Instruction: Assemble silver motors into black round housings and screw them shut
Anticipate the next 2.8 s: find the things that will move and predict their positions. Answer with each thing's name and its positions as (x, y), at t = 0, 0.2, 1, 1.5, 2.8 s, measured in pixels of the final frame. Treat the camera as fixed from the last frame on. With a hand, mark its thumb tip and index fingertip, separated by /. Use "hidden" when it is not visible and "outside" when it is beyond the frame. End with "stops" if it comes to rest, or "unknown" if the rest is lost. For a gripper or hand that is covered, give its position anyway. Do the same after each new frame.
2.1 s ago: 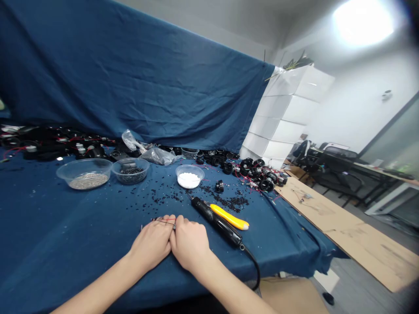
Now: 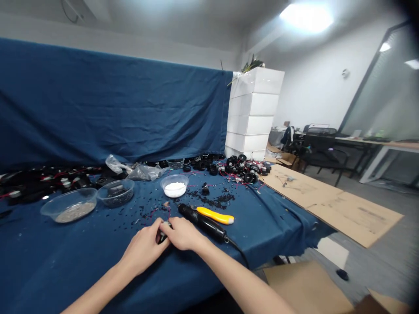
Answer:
silver motor with red and black wires: (163, 231) (181, 223) (285, 201) (205, 234) (184, 237)
black round housing: (206, 189) (206, 189) (208, 189) (189, 210) (186, 219)
left hand: (166, 235)/(164, 234) (178, 236)/(177, 244) (210, 193)/(212, 182) (186, 197)/(202, 203) (190, 211)/(187, 224)
right hand: (163, 225)/(167, 233) (182, 212)/(177, 231) (289, 196)/(281, 197) (196, 243)/(203, 227) (177, 249)/(184, 233)

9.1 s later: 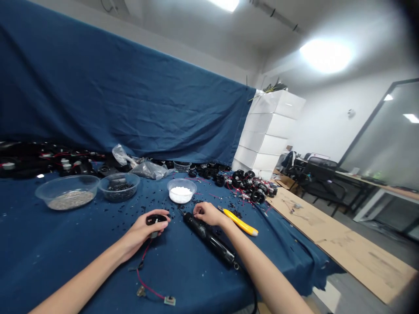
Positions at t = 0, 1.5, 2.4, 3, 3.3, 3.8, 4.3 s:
black electric screwdriver: (211, 241) (211, 241) (211, 241) (211, 241) (211, 241) (211, 241) (198, 232)
left hand: (171, 220)/(172, 213) (171, 219)/(171, 213) (170, 220)/(170, 213) (171, 220)/(170, 213) (170, 221)/(170, 213) (169, 219)/(168, 208) (173, 236)/(169, 209)
right hand: (193, 217)/(193, 215) (172, 208)/(173, 205) (173, 206)/(176, 205) (173, 206)/(176, 205) (173, 206)/(176, 205) (180, 201)/(183, 204) (207, 251)/(211, 241)

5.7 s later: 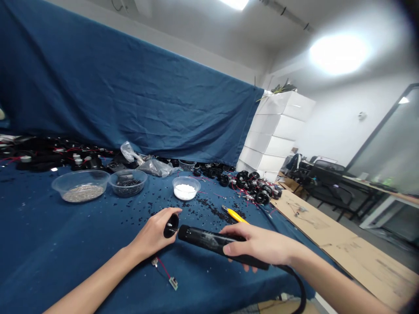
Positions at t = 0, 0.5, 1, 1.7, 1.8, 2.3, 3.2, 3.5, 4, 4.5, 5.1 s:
silver motor with red and black wires: (166, 229) (169, 234) (171, 237) (166, 228) (168, 230) (168, 230) (172, 238) (173, 239) (172, 239) (173, 241) (178, 246)
black round housing: (171, 226) (173, 231) (174, 235) (169, 226) (172, 227) (172, 228) (175, 234) (176, 236) (175, 237) (176, 239) (181, 245)
black electric screwdriver: hidden (216, 246) (213, 250) (234, 247) (237, 245) (239, 240) (238, 248) (234, 250) (232, 253) (233, 253) (237, 263)
left hand: (173, 229)/(183, 212) (173, 236)/(185, 220) (175, 240)/(186, 225) (175, 234)/(179, 220) (177, 236)/(181, 221) (177, 237)/(181, 223) (185, 251)/(191, 224) (185, 253)/(192, 228) (185, 257)/(192, 232) (185, 260)/(193, 230) (188, 260)/(197, 229)

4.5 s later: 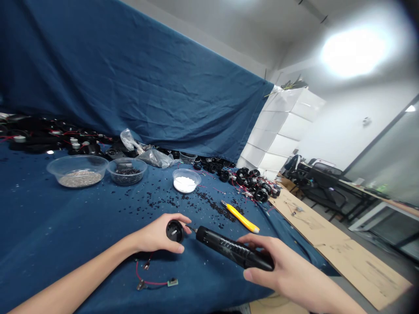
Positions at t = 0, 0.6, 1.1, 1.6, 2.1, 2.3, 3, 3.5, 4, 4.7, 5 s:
silver motor with red and black wires: (172, 233) (176, 238) (176, 240) (175, 240) (174, 241) (174, 241) (172, 229) (165, 219) (172, 219) (172, 225) (170, 225)
black round housing: (175, 231) (179, 237) (179, 239) (178, 239) (177, 241) (177, 241) (175, 227) (164, 208) (172, 216) (172, 226) (170, 225)
yellow utility knife: (242, 218) (242, 218) (242, 218) (242, 218) (242, 218) (242, 218) (242, 218) (242, 218) (242, 218) (236, 205) (221, 231)
black electric screwdriver: (234, 249) (238, 260) (235, 259) (232, 256) (227, 257) (226, 256) (235, 233) stops
left hand: (183, 252)/(193, 223) (186, 253)/(197, 222) (184, 252)/(197, 226) (182, 249)/(197, 223) (180, 249)/(196, 223) (178, 251)/(196, 223) (186, 243)/(190, 211) (177, 200)/(178, 203) (189, 230)/(186, 201) (185, 231)/(190, 201) (189, 244)/(186, 195)
right hand: (248, 272)/(240, 242) (256, 287)/(245, 249) (249, 285)/(240, 247) (246, 278)/(235, 246) (247, 284)/(231, 247) (248, 289)/(230, 252) (241, 247)/(239, 229) (198, 233)/(195, 224) (205, 208)/(201, 208) (238, 213)/(241, 209) (222, 240)/(220, 231)

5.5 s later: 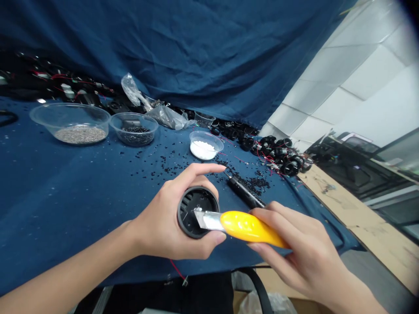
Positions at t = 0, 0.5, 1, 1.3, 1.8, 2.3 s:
left hand: (219, 233)/(226, 171) (219, 230)/(222, 173) (221, 228)/(221, 178) (220, 225)/(219, 183) (220, 233)/(225, 179) (220, 234)/(226, 183)
right hand: (254, 238)/(251, 222) (251, 236)/(249, 219) (248, 238)/(246, 216) (247, 237)/(245, 213) (252, 243)/(248, 219) (251, 241)/(248, 219)

